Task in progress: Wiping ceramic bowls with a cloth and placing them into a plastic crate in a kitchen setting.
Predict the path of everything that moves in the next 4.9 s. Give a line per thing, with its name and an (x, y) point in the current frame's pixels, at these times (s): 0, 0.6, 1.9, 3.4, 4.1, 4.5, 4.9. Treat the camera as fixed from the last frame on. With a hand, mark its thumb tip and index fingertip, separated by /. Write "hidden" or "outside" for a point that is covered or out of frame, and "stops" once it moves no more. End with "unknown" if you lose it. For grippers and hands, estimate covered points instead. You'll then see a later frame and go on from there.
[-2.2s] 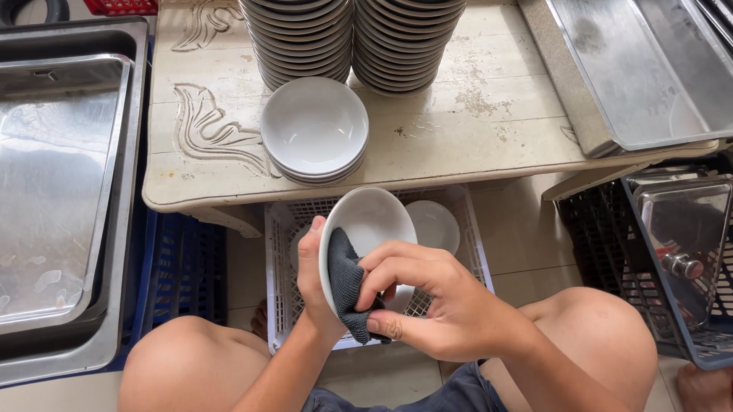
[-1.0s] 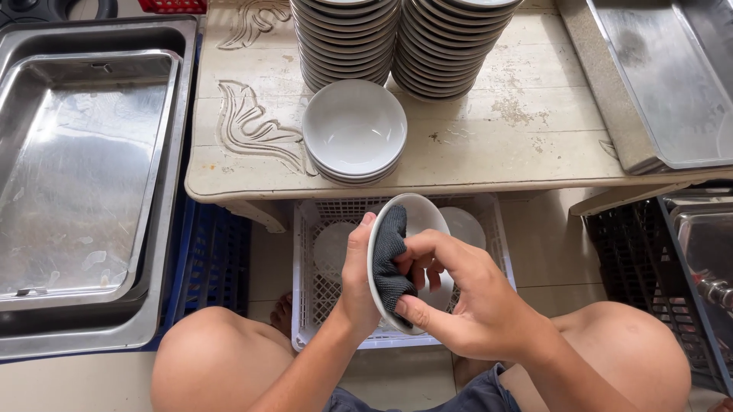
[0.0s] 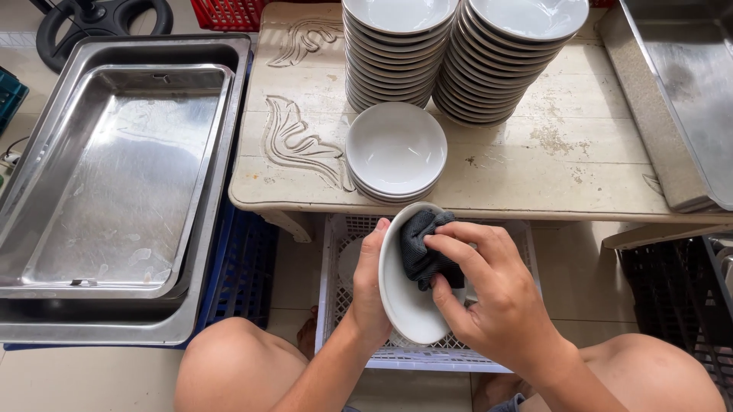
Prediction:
white ceramic bowl: (419, 274) (408, 259) (410, 258) (426, 289) (400, 267) (430, 292) (402, 261)
dark gray cloth: (427, 248) (417, 290) (435, 307) (424, 272) (454, 263) (427, 261) (425, 270)
left hand: (383, 221)/(431, 231) (361, 221)/(408, 239) (361, 225)/(415, 227) (392, 227)/(452, 230) (345, 210)/(431, 188) (402, 228)/(468, 225) (348, 208)/(429, 186)
right hand: (438, 275)/(431, 240) (431, 314)/(417, 297) (421, 328)/(420, 285) (416, 310)/(409, 252) (467, 290)/(459, 240) (434, 283)/(418, 243) (437, 304)/(429, 252)

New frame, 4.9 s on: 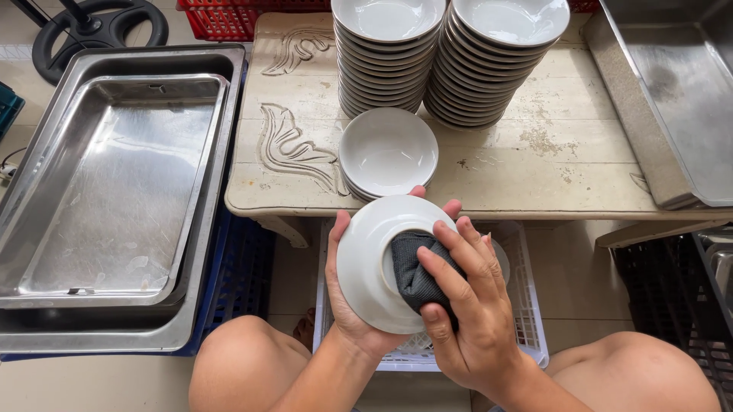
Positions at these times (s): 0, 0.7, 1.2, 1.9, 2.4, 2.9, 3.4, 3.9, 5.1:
white ceramic bowl: (397, 264) (384, 253) (397, 258) (411, 296) (400, 284) (451, 284) (471, 268) (483, 261) (460, 258)
dark gray cloth: (420, 272) (440, 245) (373, 303) (409, 277) (421, 313) (498, 275) (521, 269) (516, 278) (439, 263)
left hand: (343, 213)/(423, 190) (329, 207)/(397, 182) (347, 220)/(403, 206) (384, 232)/(447, 227) (365, 249)/(407, 275) (412, 295)/(406, 280) (437, 279)/(429, 266) (452, 273)/(442, 261) (404, 253)/(418, 210)
right hand: (432, 306)/(423, 255) (445, 255)/(437, 224) (389, 325)/(368, 308) (412, 293)/(398, 262) (408, 332)/(416, 289) (479, 274)/(490, 275) (508, 273)/(516, 266) (512, 288)/(516, 273) (449, 237)/(424, 233)

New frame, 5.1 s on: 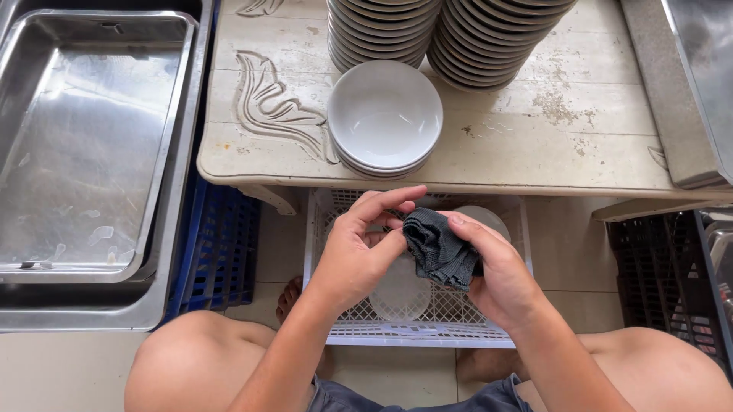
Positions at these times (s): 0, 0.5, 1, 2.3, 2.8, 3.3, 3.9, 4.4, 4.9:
dark gray cloth: (440, 246) (384, 234) (393, 236) (406, 233) (474, 176) (463, 150) stops
left hand: (402, 234)/(419, 186) (365, 196)/(362, 192) (388, 211)/(371, 184) (367, 227)/(388, 248) (314, 170)/(325, 147) (328, 147)/(318, 130) (340, 152)/(327, 128) (338, 156)/(324, 120) (333, 147)/(321, 113)
right hand: (453, 218)/(425, 211) (454, 205)/(371, 225) (401, 235)/(396, 213) (412, 233)/(402, 212) (480, 163)/(458, 157) (447, 122)/(449, 112) (434, 121)/(440, 105) (435, 120)/(441, 103) (438, 116)/(449, 96)

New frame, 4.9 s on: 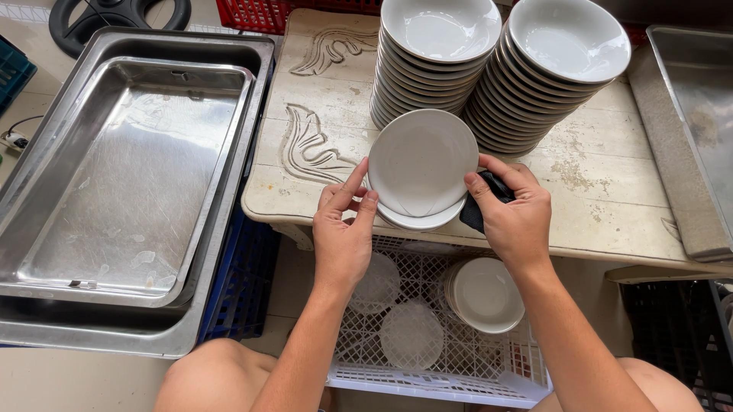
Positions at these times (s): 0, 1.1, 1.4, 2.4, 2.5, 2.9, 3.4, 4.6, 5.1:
dark gray cloth: (484, 201) (490, 207) (491, 209) (495, 211) (496, 212) (504, 212) (505, 217) (509, 249) (494, 315)
white ceramic bowl: (423, 164) (428, 173) (429, 173) (431, 184) (431, 184) (439, 174) (438, 178) (439, 210) (422, 270)
left hand: (370, 193)/(360, 161) (371, 189)/(369, 179) (371, 189)/(367, 179) (370, 189)/(369, 184) (370, 188)/(369, 183) (374, 190)/(371, 182) (373, 193)/(370, 179) (362, 213)/(372, 193) (355, 243)/(417, 226)
right hand: (467, 172)/(478, 156) (471, 178)/(480, 171) (476, 178)/(485, 172) (477, 182)/(488, 178) (478, 181)/(489, 178) (490, 178)/(502, 172) (492, 183)/(501, 175) (498, 217)/(499, 212) (463, 288)/(474, 291)

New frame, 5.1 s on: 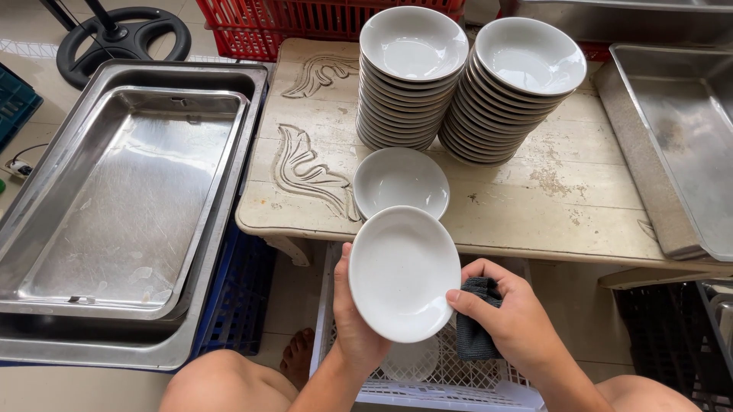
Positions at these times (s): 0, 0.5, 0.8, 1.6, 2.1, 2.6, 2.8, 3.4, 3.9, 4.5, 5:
dark gray cloth: (479, 318) (506, 280) (452, 292) (429, 301) (446, 276) (451, 284) (438, 303) (448, 291) (449, 287) (445, 302) (434, 344)
white ceramic bowl: (404, 274) (418, 297) (436, 311) (446, 313) (438, 308) (432, 300) (448, 318) (444, 318) (432, 307) stops
left hand: (342, 251)/(402, 235) (366, 260)/(422, 253) (395, 268)/(445, 273) (410, 265)/(441, 288) (407, 261)/(451, 267) (397, 258)/(450, 254) (418, 268)/(457, 291) (412, 270)/(463, 276) (394, 264)/(446, 259) (384, 269)/(438, 261) (384, 271)/(435, 276)
right hand: (449, 293)/(459, 296) (494, 287)/(507, 236) (449, 305)/(456, 270) (432, 310)/(437, 274) (449, 288)/(453, 259) (457, 292)/(456, 266) (436, 310)/(442, 283) (445, 292)/(454, 274) (452, 288)/(453, 274) (446, 311)/(443, 289) (434, 358)/(418, 336)

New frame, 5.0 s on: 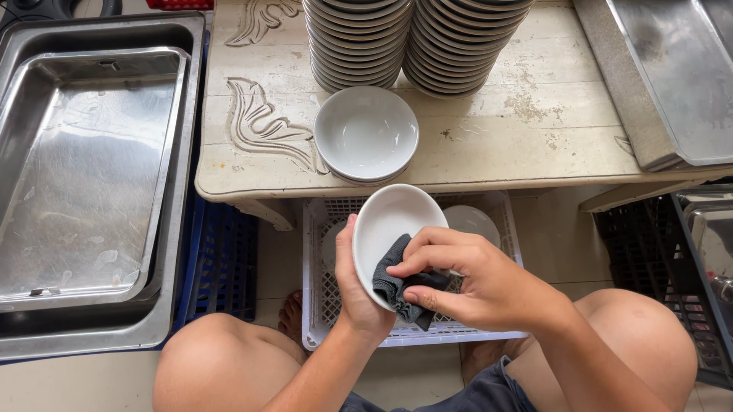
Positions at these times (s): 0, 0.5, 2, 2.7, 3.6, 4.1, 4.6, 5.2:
dark gray cloth: (405, 282) (399, 271) (405, 277) (408, 264) (419, 228) (401, 247) (415, 235) (394, 248)
white ceramic bowl: (400, 247) (412, 255) (396, 240) (388, 237) (408, 249) (406, 244) (399, 237) (407, 243)
left hand: (349, 216)/(403, 215) (369, 213)/(410, 243) (345, 210)/(398, 208) (340, 208)/(391, 205) (367, 204)/(416, 201) (363, 202)/(418, 205) (358, 196)/(408, 199) (365, 199)/(406, 233)
right hand: (406, 295)/(389, 276) (397, 279)/(389, 261) (405, 281)/(394, 264) (404, 270)/(394, 251) (419, 222)/(422, 204) (410, 253)/(399, 246) (411, 253)/(419, 250) (432, 255)/(395, 238)

